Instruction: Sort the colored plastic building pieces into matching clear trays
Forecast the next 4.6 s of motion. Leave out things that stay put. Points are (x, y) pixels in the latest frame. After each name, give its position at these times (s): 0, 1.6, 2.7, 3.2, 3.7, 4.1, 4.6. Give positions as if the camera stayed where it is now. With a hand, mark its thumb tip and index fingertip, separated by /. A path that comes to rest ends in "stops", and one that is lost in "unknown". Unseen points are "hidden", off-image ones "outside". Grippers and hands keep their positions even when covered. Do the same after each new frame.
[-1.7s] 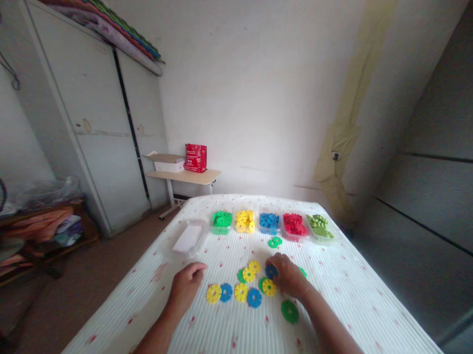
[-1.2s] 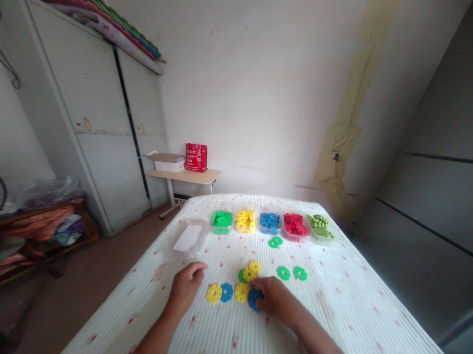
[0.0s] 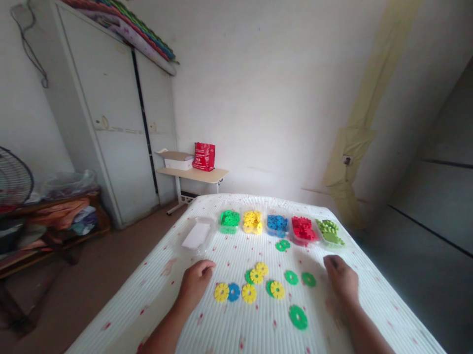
green flower disc: (249, 277) hidden (275, 303) hidden hidden hidden hidden
green flower disc: (298, 317) hidden (280, 309) hidden hidden hidden hidden
right hand: (327, 259)/(324, 262) (327, 264)/(323, 267) (326, 265)/(324, 268) (326, 265)/(323, 267) (293, 272)/(289, 269) (268, 288)/(267, 269) (272, 270)/(266, 265)

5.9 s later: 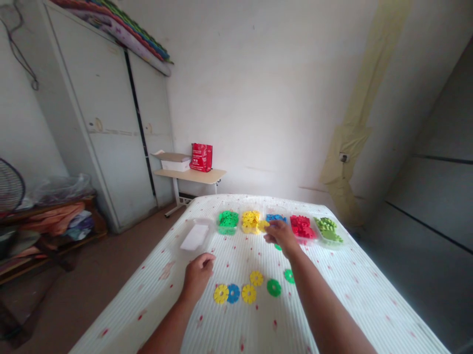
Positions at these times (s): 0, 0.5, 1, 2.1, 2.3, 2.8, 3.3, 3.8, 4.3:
green flower disc: (274, 287) (274, 287) (274, 287) (299, 284) (297, 281) (298, 285) (233, 211) hidden hidden
green flower disc: (289, 275) (289, 275) (289, 275) (289, 275) (289, 275) (296, 282) (232, 209) hidden hidden
left hand: (212, 262)/(216, 260) (212, 262)/(216, 261) (273, 284)/(275, 278) (285, 284)/(291, 282) (288, 276)/(293, 274) (287, 284)/(289, 282) (229, 212)/(226, 210) (211, 256)/(213, 256) (214, 260)/(219, 262)

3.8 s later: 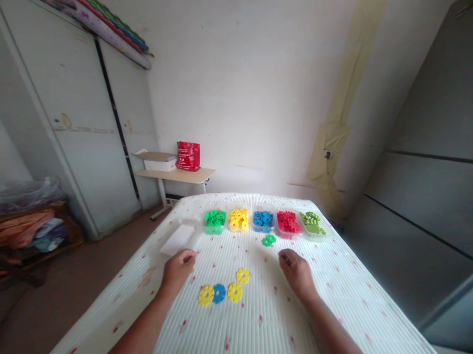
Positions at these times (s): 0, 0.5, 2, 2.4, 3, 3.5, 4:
yellow flower disc: (243, 276) (244, 275) (242, 211) hidden hidden hidden hidden
blue flower disc: (219, 293) (219, 293) (219, 293) (219, 293) (219, 293) (219, 292) (231, 276)
left hand: (195, 258)/(198, 258) (199, 262)/(204, 264) (197, 264)/(203, 264) (197, 265)/(204, 265) (210, 280)/(214, 277) (213, 300)/(221, 292) (229, 272)/(233, 273)
right hand: (283, 259)/(278, 259) (247, 282)/(243, 273) unknown

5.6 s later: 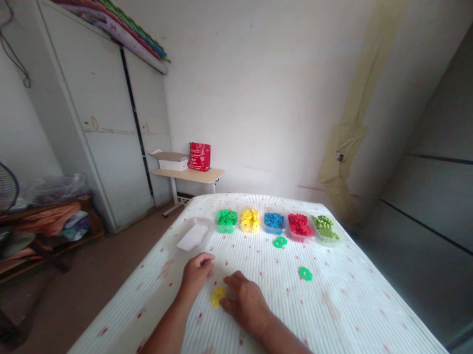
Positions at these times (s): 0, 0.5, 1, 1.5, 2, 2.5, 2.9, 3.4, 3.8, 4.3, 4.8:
yellow flower disc: (218, 296) (240, 260) hidden hidden hidden hidden hidden hidden hidden hidden hidden
green flower disc: (305, 273) (305, 273) (305, 273) (303, 271) (244, 233) hidden hidden hidden hidden hidden hidden
pair of green flower discs: (279, 242) (279, 242) (279, 242) (279, 242) (279, 242) (279, 242) (279, 242) (277, 242) (277, 243) (275, 248) (241, 224)
right hand: (226, 304)/(223, 290) (246, 266)/(244, 264) (291, 248)/(288, 250) (305, 275)/(303, 272) (247, 238)/(245, 236) (278, 241)/(273, 238) (278, 243)/(277, 240) (280, 241)/(279, 242) (275, 241)/(275, 244) (277, 246)/(273, 246) (241, 225)/(241, 221)

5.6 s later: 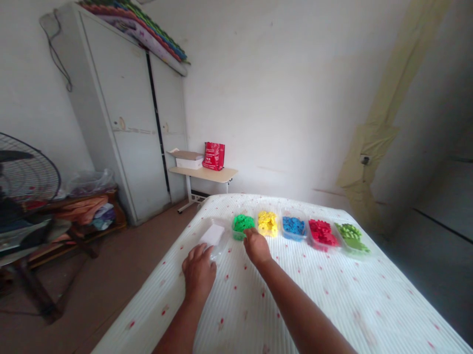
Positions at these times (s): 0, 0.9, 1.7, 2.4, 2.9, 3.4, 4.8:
clear tray of green discs: (243, 226) (259, 295) (262, 303) stops
left hand: (209, 262)/(213, 248) (211, 259)/(210, 246) (215, 255)/(198, 237) (215, 250)/(197, 235) (213, 247)/(195, 235) (208, 246)/(196, 236) (214, 251)/(208, 241)
right hand: (248, 238)/(243, 235) (272, 328)/(267, 335) (299, 288)/(295, 293) (297, 290)/(294, 296) (298, 290)/(294, 296) (297, 290)/(293, 296) (296, 292)/(293, 300)

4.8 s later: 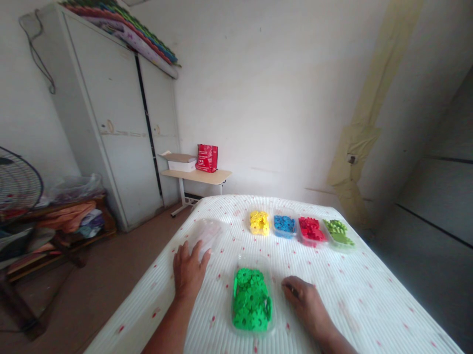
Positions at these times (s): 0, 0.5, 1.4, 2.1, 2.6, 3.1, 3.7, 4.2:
clear plastic lid with label: (205, 237) (208, 239) (205, 236) (208, 234) (202, 241) (239, 268) (257, 292) (254, 291)
left hand: (206, 252)/(200, 243) (209, 260)/(204, 247) (206, 255)/(206, 242) (198, 251)/(199, 238) (180, 250)/(180, 243) (217, 268)/(219, 269) (238, 299)/(226, 319) (235, 280)/(234, 272)
right hand: (285, 286)/(282, 294) (285, 288)/(283, 296) (286, 288)/(283, 295) (285, 288)/(283, 296) (286, 288)/(284, 296) (282, 261)/(279, 252) (267, 255)/(260, 251) (263, 256)/(256, 251)

